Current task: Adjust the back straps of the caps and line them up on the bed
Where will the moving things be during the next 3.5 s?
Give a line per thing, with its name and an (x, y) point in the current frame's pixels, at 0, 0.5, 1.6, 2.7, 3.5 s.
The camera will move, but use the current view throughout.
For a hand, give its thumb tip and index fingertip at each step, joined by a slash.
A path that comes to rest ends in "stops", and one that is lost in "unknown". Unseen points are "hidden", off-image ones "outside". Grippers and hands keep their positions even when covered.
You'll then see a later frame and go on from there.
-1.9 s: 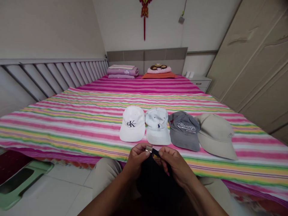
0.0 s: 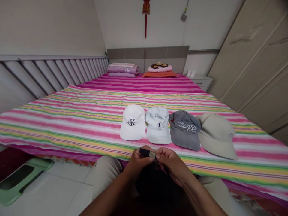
left hand: (155, 160)/(155, 155) (154, 160)/(156, 153) (150, 153)/(152, 151) (154, 159)/(154, 154) (145, 152)/(143, 156)
right hand: (156, 154)/(158, 158) (155, 155)/(161, 154) (153, 150)/(157, 154) (154, 153)/(161, 160) (163, 155)/(167, 162)

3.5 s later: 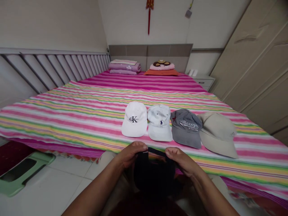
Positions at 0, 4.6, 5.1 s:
navy baseball cap: (155, 175) (142, 154) (146, 155)
right hand: (166, 152)/(169, 158) (158, 149)/(152, 148) (159, 149)/(156, 148)

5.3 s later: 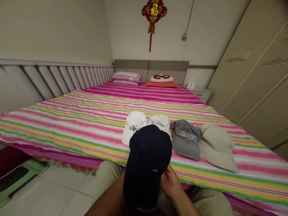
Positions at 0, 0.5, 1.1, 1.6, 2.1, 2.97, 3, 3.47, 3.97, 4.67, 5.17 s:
navy baseball cap: (148, 165) (155, 162) (153, 163) (146, 164) (121, 154) (113, 125) stops
pale blue polo cap: (160, 122) (160, 122) (160, 122) (160, 122) (160, 122) (160, 122) (160, 122) (160, 122) (160, 122) (160, 129) (160, 130)
right hand: (161, 157)/(158, 157) (166, 156)/(161, 154) (164, 157)/(159, 155) (160, 154)/(155, 153) (141, 149)/(135, 149) (155, 158)/(155, 164) (155, 158)/(155, 165) (155, 159)/(155, 165) (156, 157)/(156, 164) (165, 147)/(165, 150) (164, 148)/(165, 151)

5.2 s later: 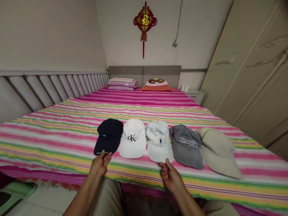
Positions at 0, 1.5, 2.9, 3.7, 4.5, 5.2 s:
left hand: (106, 151)/(104, 153) (127, 153)/(125, 155) (109, 153)/(107, 155) (110, 156)/(109, 157) (111, 155)/(111, 155) (113, 155)/(112, 156)
right hand: (165, 157)/(166, 161) (165, 159)/(166, 162) (165, 158)/(165, 162) (176, 171)/(175, 172) (216, 167)/(223, 171) unknown

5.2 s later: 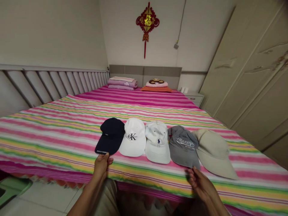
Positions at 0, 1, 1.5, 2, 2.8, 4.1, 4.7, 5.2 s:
navy baseball cap: (110, 136) (110, 136) (111, 136) (111, 136) (111, 136) (145, 166) (146, 195) (149, 204)
left hand: (110, 153)/(109, 154) (111, 153)/(110, 155) (135, 192)/(134, 191) (135, 184)/(134, 180) (119, 160)/(114, 143) (129, 193)/(129, 184) (134, 170)/(139, 162) (139, 171)/(149, 167)

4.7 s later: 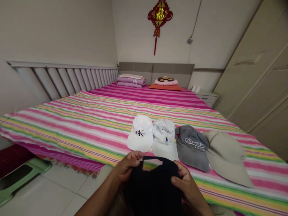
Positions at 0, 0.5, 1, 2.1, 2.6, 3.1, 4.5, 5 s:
navy baseball cap: (153, 186) (155, 195) (154, 198) (131, 177) (119, 150) (113, 135) (111, 137) (111, 137)
white CK cap: (141, 133) (141, 133) (141, 133) (141, 133) (141, 133) (141, 133) (160, 184) (168, 198)
left hand: (141, 163)/(146, 157) (146, 164)/(155, 162) (154, 171)/(153, 169) (117, 161)/(117, 155) unknown
right hand: (173, 178)/(167, 166) (164, 167)/(166, 174) (163, 168)/(166, 175) (167, 152)/(165, 150) (160, 167)/(159, 170) (160, 167)/(159, 171) (180, 163)/(179, 161) (178, 165)/(175, 171)

